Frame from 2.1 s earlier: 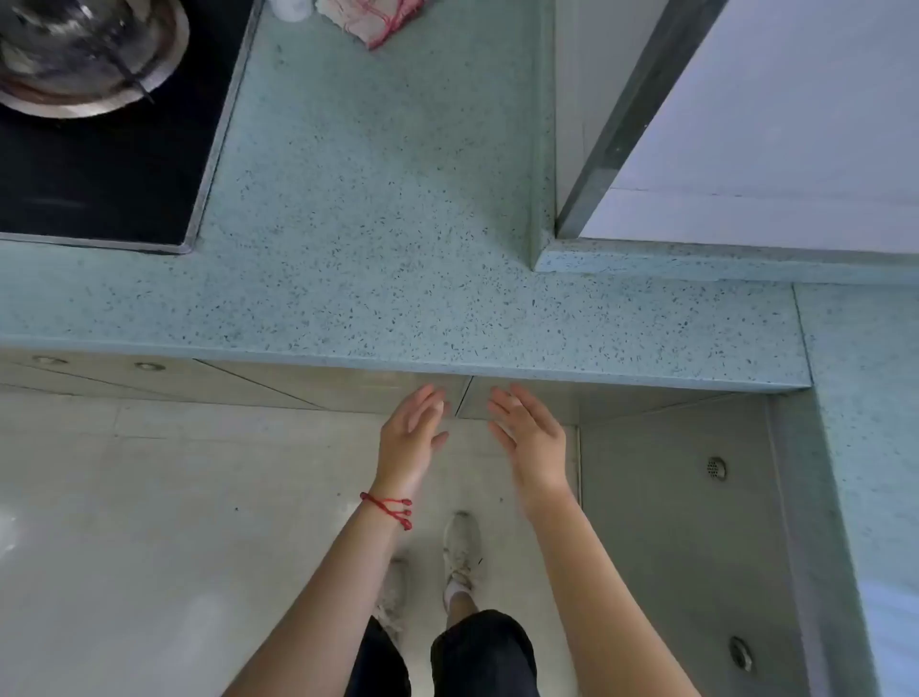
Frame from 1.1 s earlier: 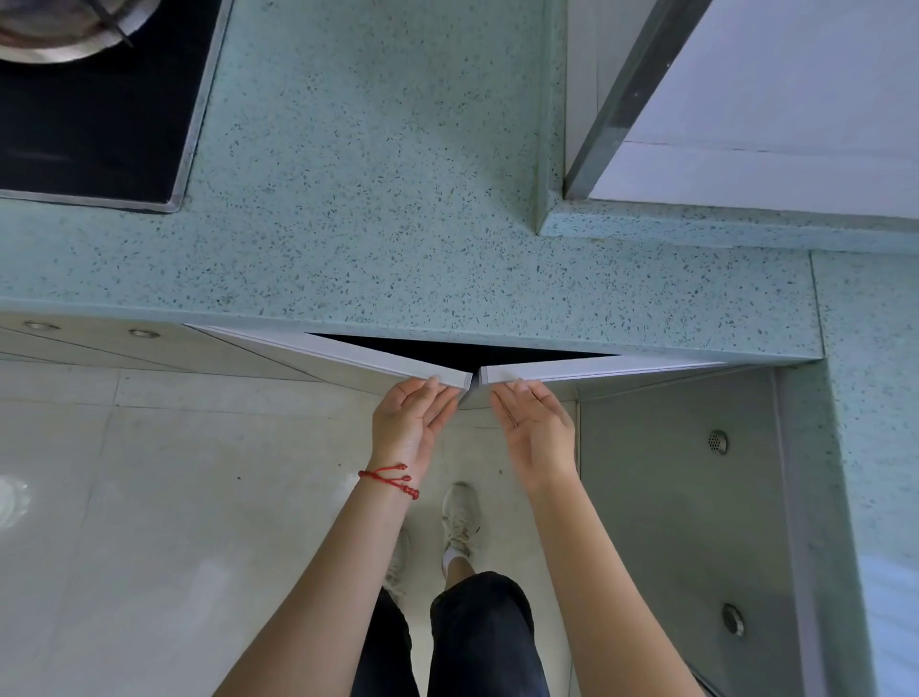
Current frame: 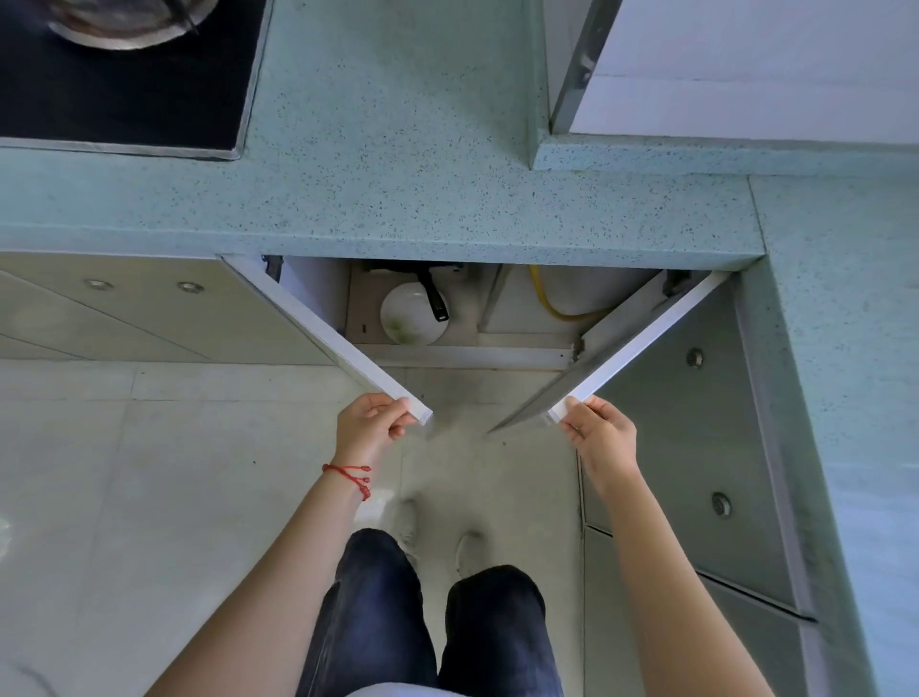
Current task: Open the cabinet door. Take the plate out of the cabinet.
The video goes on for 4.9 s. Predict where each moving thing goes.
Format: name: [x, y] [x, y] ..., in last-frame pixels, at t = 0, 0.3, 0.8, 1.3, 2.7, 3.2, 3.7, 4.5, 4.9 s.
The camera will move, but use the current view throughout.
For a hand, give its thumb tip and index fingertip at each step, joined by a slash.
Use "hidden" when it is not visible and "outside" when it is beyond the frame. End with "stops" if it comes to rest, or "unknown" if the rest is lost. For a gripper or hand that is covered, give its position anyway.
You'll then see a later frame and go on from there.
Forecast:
olive cabinet door with silver frame: [349, 361] [335, 381] [326, 396] [309, 398] [232, 395] stops
olive cabinet door with silver frame: [603, 366] [630, 389] [656, 417] [657, 428] [596, 363] stops
left hand: [407, 401]/[401, 404] [372, 437]/[370, 438] [360, 463]/[338, 484] [310, 491]/[297, 488] [337, 472]/[325, 437] [378, 395]/[370, 371] [387, 349]/[381, 330] [388, 332]/[380, 319] [387, 325]/[378, 317]
right hand: [568, 401]/[574, 405] [602, 437]/[606, 445] [656, 476]/[665, 466] [696, 493]/[700, 492] [455, 457]/[465, 429] [460, 376]/[464, 356] [451, 352]/[456, 336] [442, 333]/[446, 320] [442, 324]/[450, 316]

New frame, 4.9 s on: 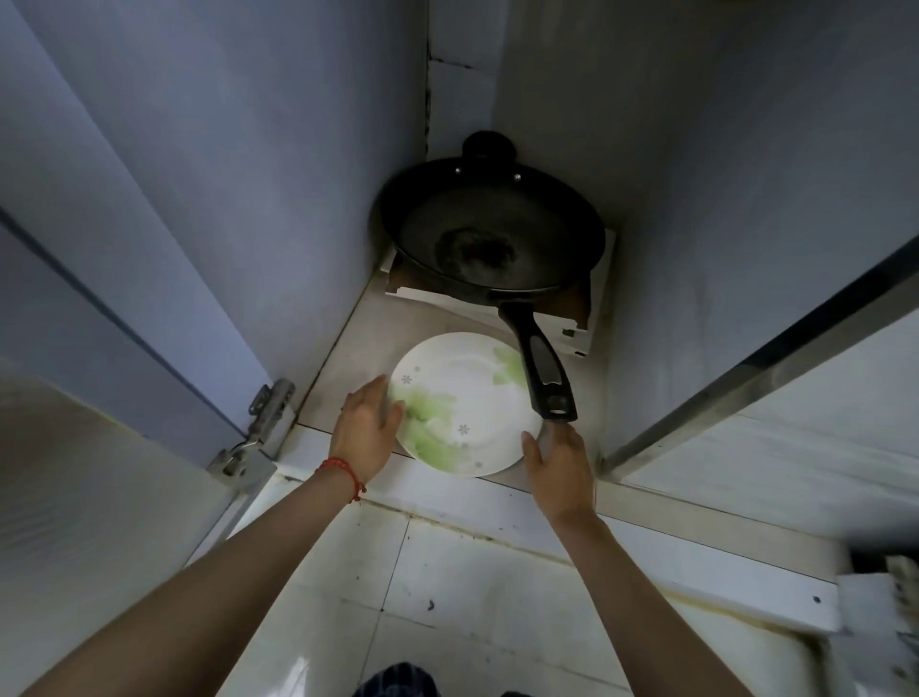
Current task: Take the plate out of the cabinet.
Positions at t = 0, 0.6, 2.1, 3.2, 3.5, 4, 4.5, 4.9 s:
white plate with green flowers: [465, 404] [463, 407] [391, 440] [426, 341] [447, 320] [568, 461] hidden hidden
left hand: [398, 402]/[384, 380] [395, 421]/[397, 397] [300, 463]/[294, 429] [287, 375]/[267, 321] [292, 362]/[285, 309] [62, 568]/[129, 402] unknown
right hand: [526, 432]/[546, 421] [525, 424]/[530, 441] [474, 450]/[472, 446] [553, 362]/[561, 347] [587, 346]/[592, 339] outside unknown

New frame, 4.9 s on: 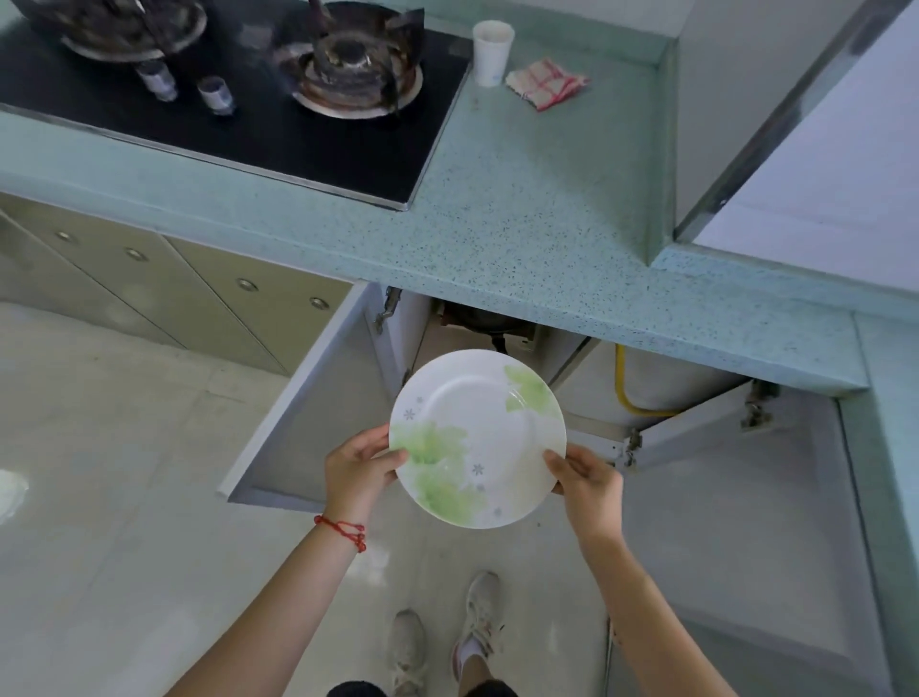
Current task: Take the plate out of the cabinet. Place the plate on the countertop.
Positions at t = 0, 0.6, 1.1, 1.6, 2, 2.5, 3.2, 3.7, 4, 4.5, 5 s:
white plate with green flowers: [478, 438] [412, 441] [290, 491] outside outside outside outside outside outside outside outside
left hand: [406, 456]/[402, 424] [321, 478]/[309, 437] [197, 583]/[168, 548] outside outside outside outside outside outside outside outside
right hand: [547, 456]/[545, 452] [510, 442]/[505, 437] [393, 446]/[382, 451] [159, 586]/[147, 593] outside outside outside outside outside outside outside

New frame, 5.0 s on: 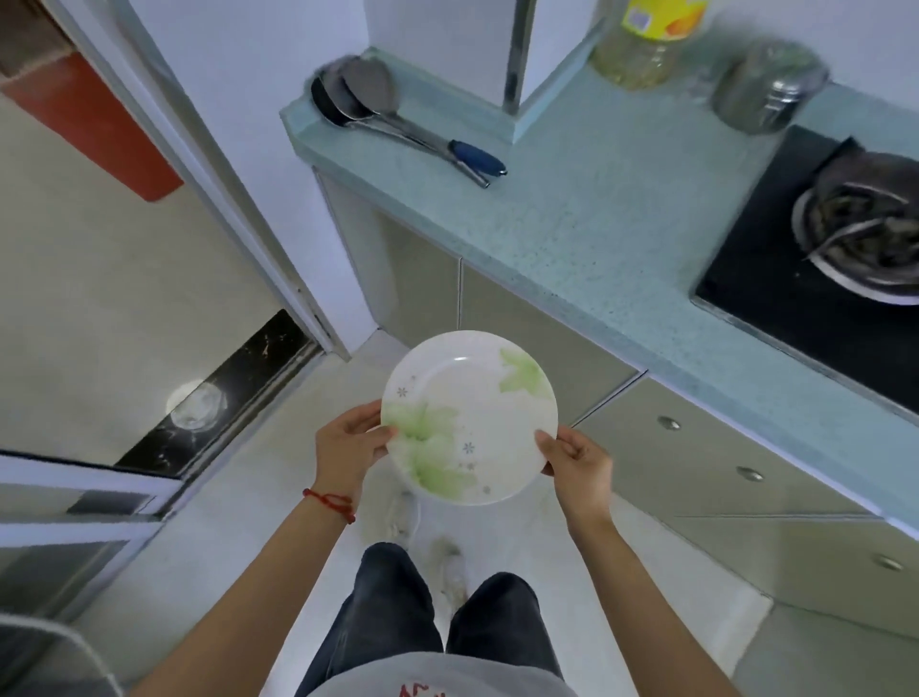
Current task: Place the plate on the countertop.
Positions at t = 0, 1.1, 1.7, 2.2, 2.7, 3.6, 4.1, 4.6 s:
white plate with green flowers: [470, 417] [567, 272] [630, 207] [636, 172] [636, 172] [642, 164] stops
left hand: [394, 431]/[392, 405] [503, 265]/[511, 243] [568, 204]/[571, 188] [578, 176]/[584, 159] [581, 172]/[584, 156] [590, 158]/[589, 148] [593, 155]/[592, 148] [583, 148]/[582, 156]
right hand: [538, 433]/[534, 436] [618, 315]/[618, 309] [677, 240]/[676, 236] [679, 206]/[679, 197] [679, 201]/[676, 202] [684, 192]/[683, 200] [687, 188]/[685, 200] [688, 199]/[693, 201]

